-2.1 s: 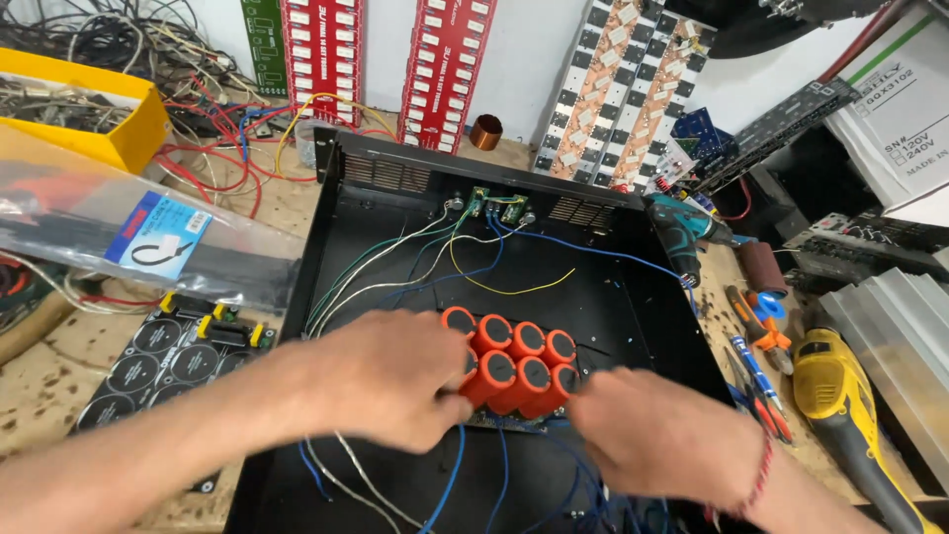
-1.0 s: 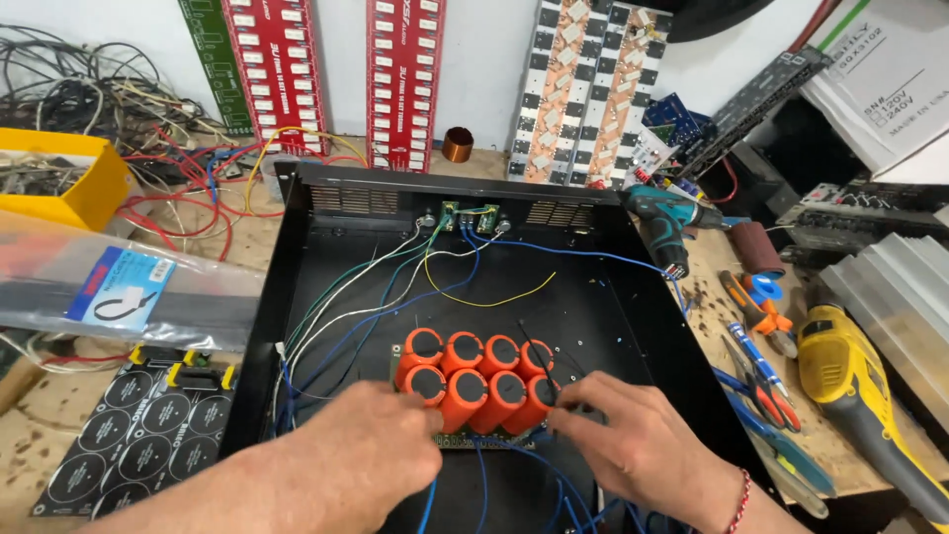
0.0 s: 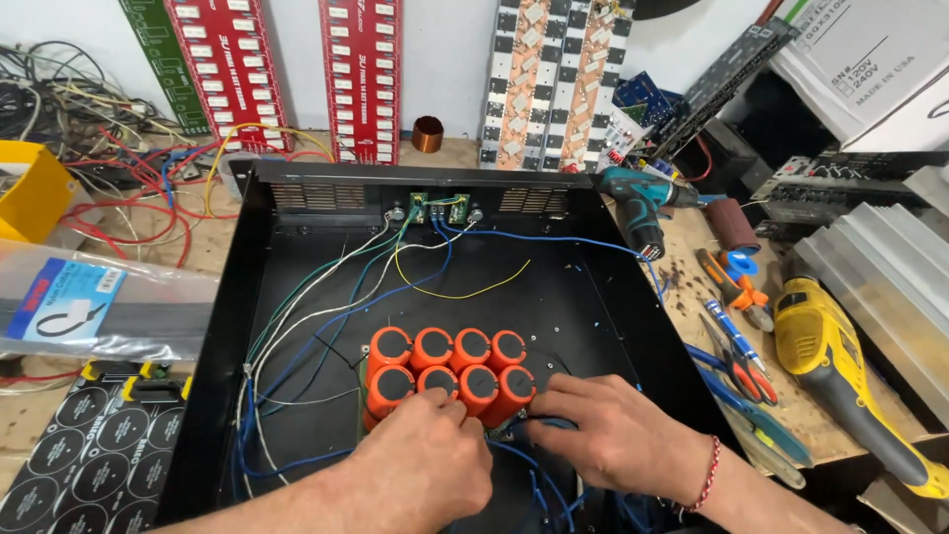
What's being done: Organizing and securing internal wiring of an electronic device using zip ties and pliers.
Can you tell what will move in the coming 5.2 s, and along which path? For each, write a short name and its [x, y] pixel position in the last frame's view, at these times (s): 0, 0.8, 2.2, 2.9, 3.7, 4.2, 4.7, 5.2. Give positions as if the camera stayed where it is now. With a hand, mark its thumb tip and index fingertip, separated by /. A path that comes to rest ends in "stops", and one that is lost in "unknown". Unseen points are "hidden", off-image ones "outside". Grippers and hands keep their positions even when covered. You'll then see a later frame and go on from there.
black zip tie: [552, 374] [545, 370] [543, 375] [541, 376] [539, 378] [533, 378] [528, 378] [524, 381]
left hand: [456, 459]/[456, 457] [446, 422]/[463, 395] [440, 432]/[459, 425] [428, 452]/[467, 435] [427, 444]/[468, 440] [425, 446]/[468, 439] [435, 450]/[467, 449] [458, 449]/[494, 444]
right hand: [554, 426]/[535, 432] [538, 428]/[541, 433] [545, 439]/[558, 448] [551, 434]/[543, 435] [544, 435]/[535, 431] [539, 442]/[519, 435] [534, 444]/[511, 438] [528, 450]/[509, 452]

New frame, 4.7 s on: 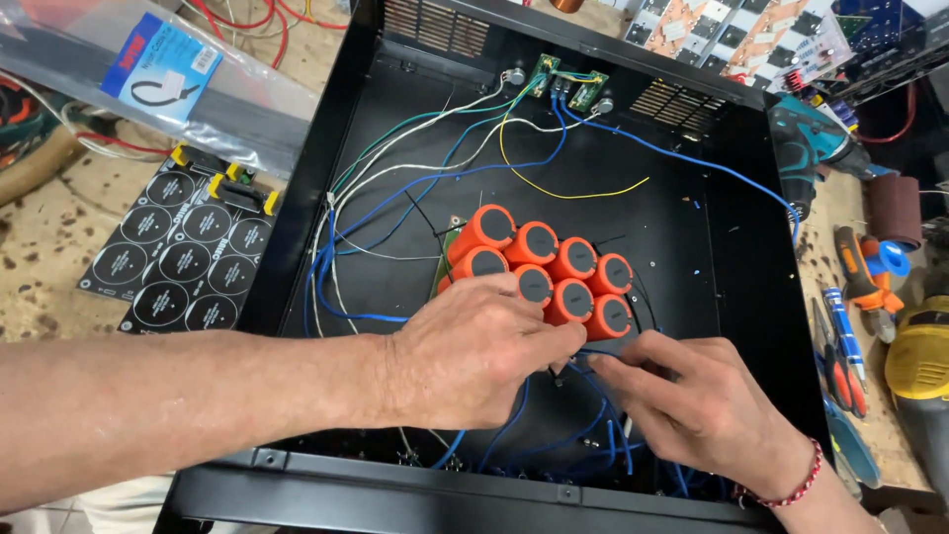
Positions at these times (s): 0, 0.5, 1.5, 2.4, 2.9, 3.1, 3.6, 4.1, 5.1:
circuit board with orange capacitors: [537, 279] [538, 278] [525, 281] [530, 276] [523, 272] [526, 274] [461, 283] [461, 280] [497, 276]
black zip tie: [641, 309] [636, 311] [438, 263] [438, 273] [435, 289] [429, 279] [400, 293] [384, 285] [384, 260]
left hand: [512, 347]/[550, 359] [541, 356]/[584, 365] [546, 360]/[560, 345] [510, 415]/[470, 385] [460, 357]/[439, 333] [432, 328]/[435, 321] [364, 276]/[388, 282] [362, 281]/[385, 283] [356, 287]/[362, 290]
right hand: [617, 377]/[595, 363] [613, 381]/[591, 377] [583, 383]/[576, 368] [529, 368]/[526, 366] [494, 340]/[492, 331] [473, 333]/[474, 324] [436, 251]/[407, 237] [425, 267]/[405, 237] [388, 287]/[395, 284]

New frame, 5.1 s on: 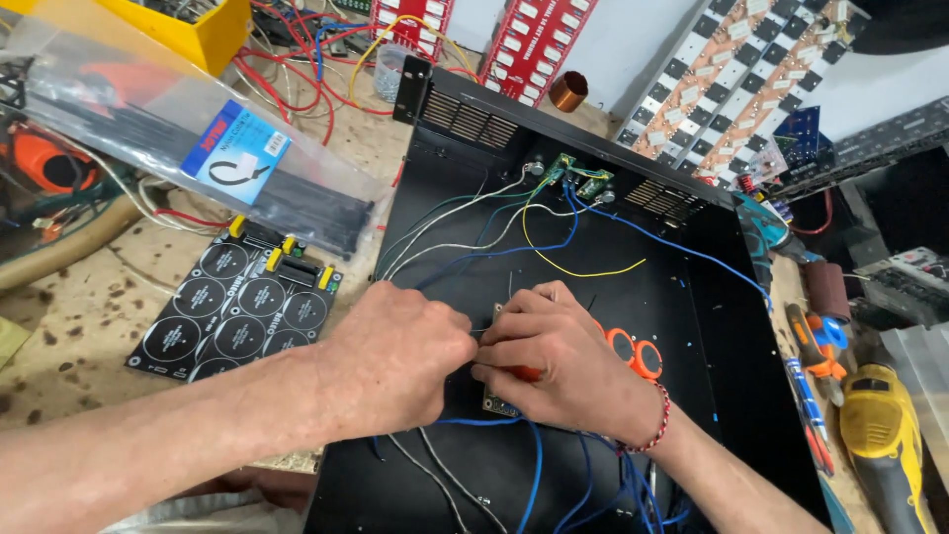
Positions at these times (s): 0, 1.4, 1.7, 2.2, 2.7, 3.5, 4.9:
circuit board with orange capacitors: [566, 360] [555, 364] [526, 359] [538, 373] [545, 392] [563, 367] [577, 357]
black zip tie: [480, 349] [498, 368] [487, 360] [500, 366] [500, 369] [500, 375] [523, 346]
left hand: [425, 367]/[428, 369] [424, 476]/[417, 479] [434, 431]/[452, 421] [456, 379]/[442, 400] [484, 446]/[460, 466] [475, 390]/[450, 402] [523, 375]/[495, 370]
right hand: [471, 370]/[475, 367] [580, 316]/[559, 276] [551, 368]/[532, 327] [496, 429]/[507, 318] [532, 430]/[518, 329] [594, 351]/[587, 308] [612, 345]/[631, 345]

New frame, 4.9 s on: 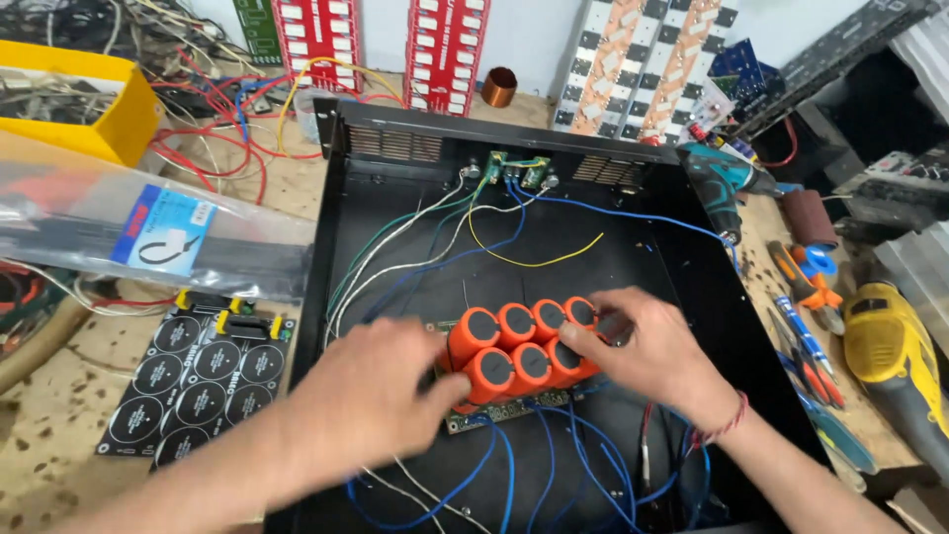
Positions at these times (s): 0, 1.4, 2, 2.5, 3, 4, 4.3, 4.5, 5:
circuit board with orange capacitors: [519, 356] [511, 358] [532, 369] [531, 383] [539, 362] [578, 286] [583, 269] [588, 254] [574, 280]
black zip tie: [449, 359] [434, 410] [421, 428] hidden hidden hidden hidden hidden hidden
left hand: [469, 386]/[446, 385] [376, 451]/[403, 445] [409, 439]/[417, 389] [398, 411]/[415, 383] [410, 442]/[439, 382] unknown
right hand: [563, 334]/[584, 330] [448, 410]/[456, 417] [459, 410]/[460, 422] [450, 421]/[459, 417] [469, 386]/[472, 406] [498, 346]/[497, 368] [515, 331]/[512, 367] [526, 315]/[537, 354] [498, 340]/[509, 363]

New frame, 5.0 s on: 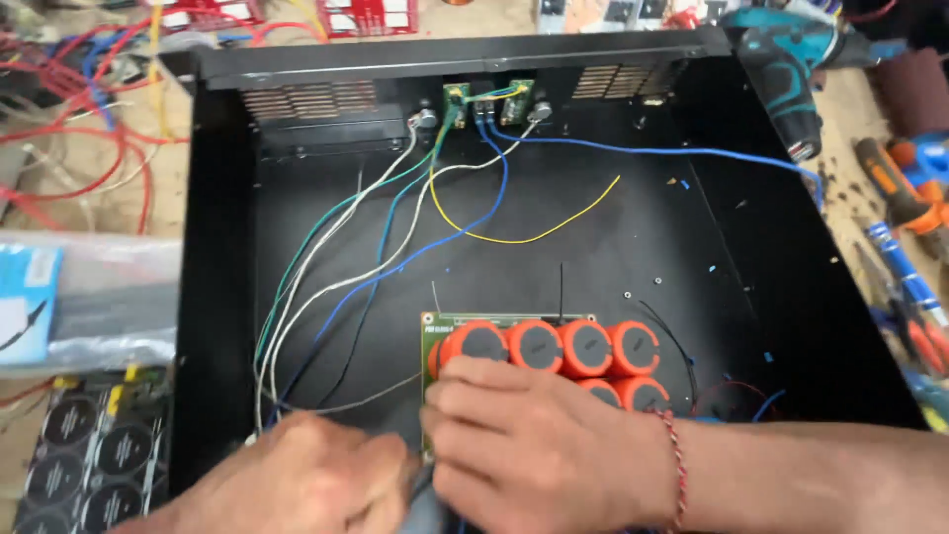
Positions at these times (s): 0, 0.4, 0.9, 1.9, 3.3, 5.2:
circuit board with orange capacitors: [541, 371] [495, 418] [542, 375] [515, 392] [500, 433] [517, 393]
left hand: [396, 466]/[348, 488] [367, 473]/[328, 460] [457, 482]/[486, 340] [413, 481]/[395, 421] [298, 521]/[351, 459] unknown
right hand: [431, 465]/[465, 469] [459, 460]/[393, 470] [578, 486]/[546, 374] outside/[510, 455] [441, 490]/[346, 506] outside

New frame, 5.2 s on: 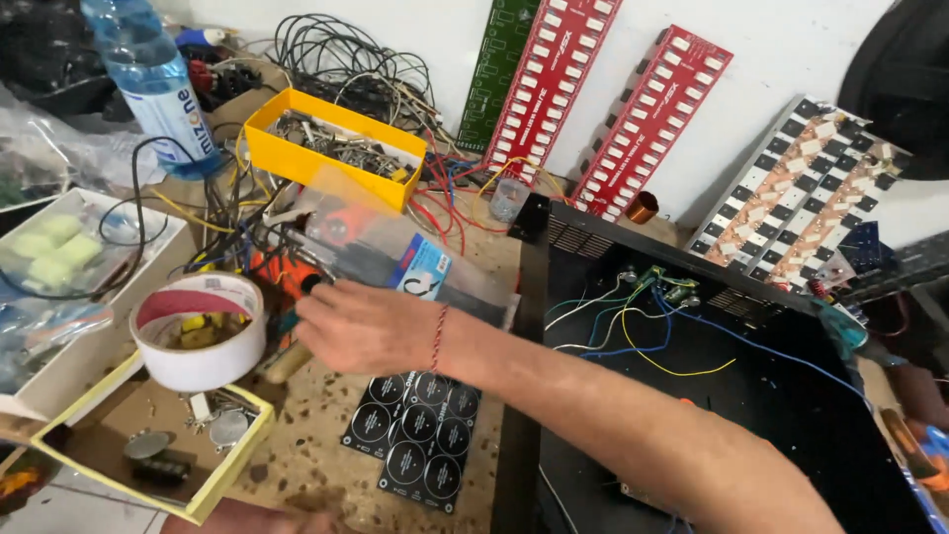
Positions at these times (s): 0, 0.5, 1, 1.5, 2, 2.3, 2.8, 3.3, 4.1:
teal and tan handled cutting pliers: [291, 356] [355, 279] [337, 290] [386, 254] [681, 345] [771, 389] [807, 407] [787, 408] outside
white tape roll: [200, 331] [221, 270] [252, 277] [131, 201] [279, 315] stops
right hand: [310, 336]/[325, 337] [386, 248]/[367, 246] [355, 256]/[320, 214] [402, 155]/[408, 212] [794, 219]/[780, 310] [941, 335]/[894, 418] [888, 331]/[847, 374] [840, 373]/[783, 363] outside

